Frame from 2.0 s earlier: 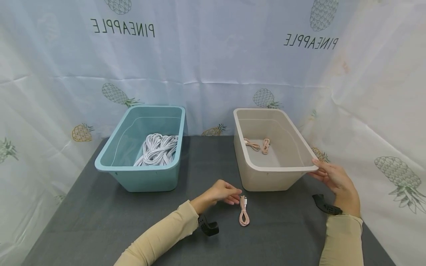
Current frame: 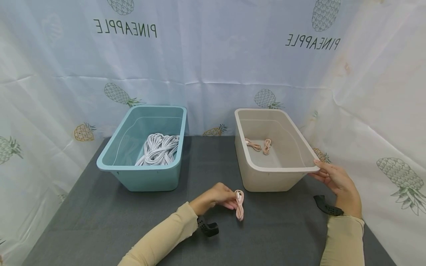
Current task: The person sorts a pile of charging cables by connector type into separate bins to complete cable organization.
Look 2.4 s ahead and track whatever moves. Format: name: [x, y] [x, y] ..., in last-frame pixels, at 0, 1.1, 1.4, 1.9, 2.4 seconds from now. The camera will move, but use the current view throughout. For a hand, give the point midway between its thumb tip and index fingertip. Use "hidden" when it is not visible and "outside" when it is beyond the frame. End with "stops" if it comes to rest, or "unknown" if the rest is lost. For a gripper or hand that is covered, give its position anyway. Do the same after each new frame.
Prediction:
coiled pink charging cable: [240, 205] [236, 176] [238, 167] [245, 154] [250, 144]
left hand: [238, 202] [234, 173] [235, 164] [242, 151] [247, 140]

